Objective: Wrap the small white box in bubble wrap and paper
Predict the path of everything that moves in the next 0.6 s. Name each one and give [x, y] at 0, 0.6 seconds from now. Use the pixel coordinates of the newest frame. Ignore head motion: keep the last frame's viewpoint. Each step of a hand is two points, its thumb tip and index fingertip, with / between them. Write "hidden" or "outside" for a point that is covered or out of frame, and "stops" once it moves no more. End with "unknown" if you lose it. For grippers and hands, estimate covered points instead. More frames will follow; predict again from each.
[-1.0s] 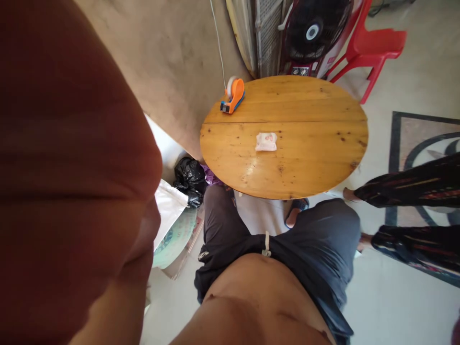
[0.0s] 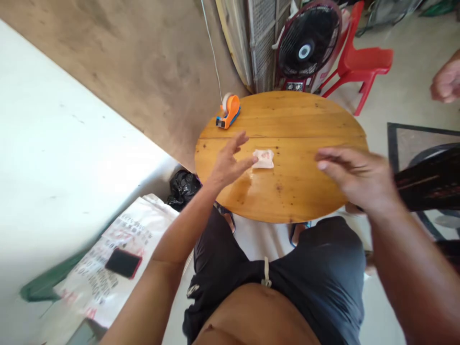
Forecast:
small white box with red logo: [264, 158] [271, 173]
pale pink bubble wrap sheet: [263, 159] [270, 172]
left hand: [260, 160]/[248, 131] [270, 176]/[268, 162]
right hand: [317, 164]/[316, 155] [274, 162]/[270, 162]

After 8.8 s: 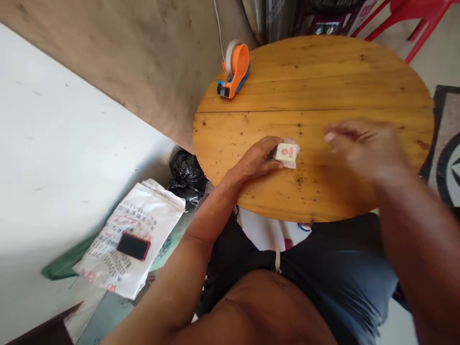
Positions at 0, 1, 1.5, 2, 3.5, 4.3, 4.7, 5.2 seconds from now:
small white box with red logo: [287, 152] [287, 159] [285, 166] [284, 163] [285, 160] stops
pale pink bubble wrap sheet: [287, 154] [289, 152] [289, 148] [287, 142] [284, 147] [283, 164] [281, 162] [278, 167]
left hand: [288, 167]/[287, 144] [285, 173]/[288, 155] [287, 176]/[289, 151] [285, 171]/[285, 163] [280, 171]/[282, 147] [268, 167]/[273, 149] [263, 163]/[268, 150] [252, 159]/[256, 156]
right hand: [319, 139]/[318, 136] [295, 135]/[295, 140] [299, 125]/[296, 128] unknown

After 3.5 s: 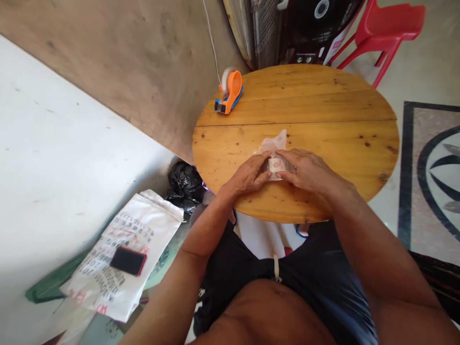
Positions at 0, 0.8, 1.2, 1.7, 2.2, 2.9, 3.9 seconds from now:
pale pink bubble wrap sheet: [275, 153] [275, 169] [273, 168] [270, 172] [271, 160] [283, 170] [278, 173]
left hand: [272, 175]/[273, 154] [261, 172]/[265, 156] [257, 169]/[261, 158] [246, 166]/[250, 163] [264, 161]/[267, 149] [269, 160]/[271, 151] [272, 153]/[259, 147]
right hand: [279, 171]/[271, 154] [280, 173]/[279, 157] [280, 174]/[278, 157] [279, 174]/[280, 157] [280, 174]/[279, 156] [276, 151]/[269, 148] [277, 144]/[281, 137]

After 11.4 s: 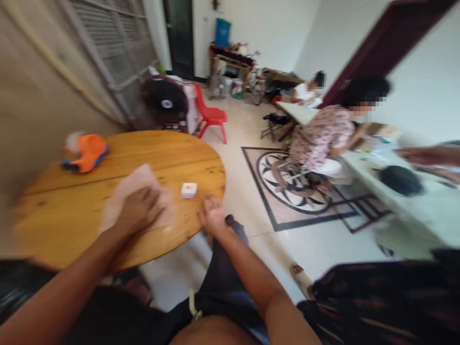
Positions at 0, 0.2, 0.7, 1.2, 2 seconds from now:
small white box with red logo: [189, 190] [189, 190] [183, 191] [191, 187] [153, 192]
pale pink bubble wrap sheet: [138, 199] [143, 197] [147, 201] [147, 192] [153, 188]
left hand: [162, 207]/[164, 200] [168, 203]/[163, 190] [167, 200]/[159, 187] [166, 194]/[162, 182] [167, 194]/[167, 181]
right hand: [200, 210]/[202, 198] [198, 200]/[201, 187] [189, 193]/[192, 179] [192, 190]/[200, 178] [160, 197]/[163, 182]

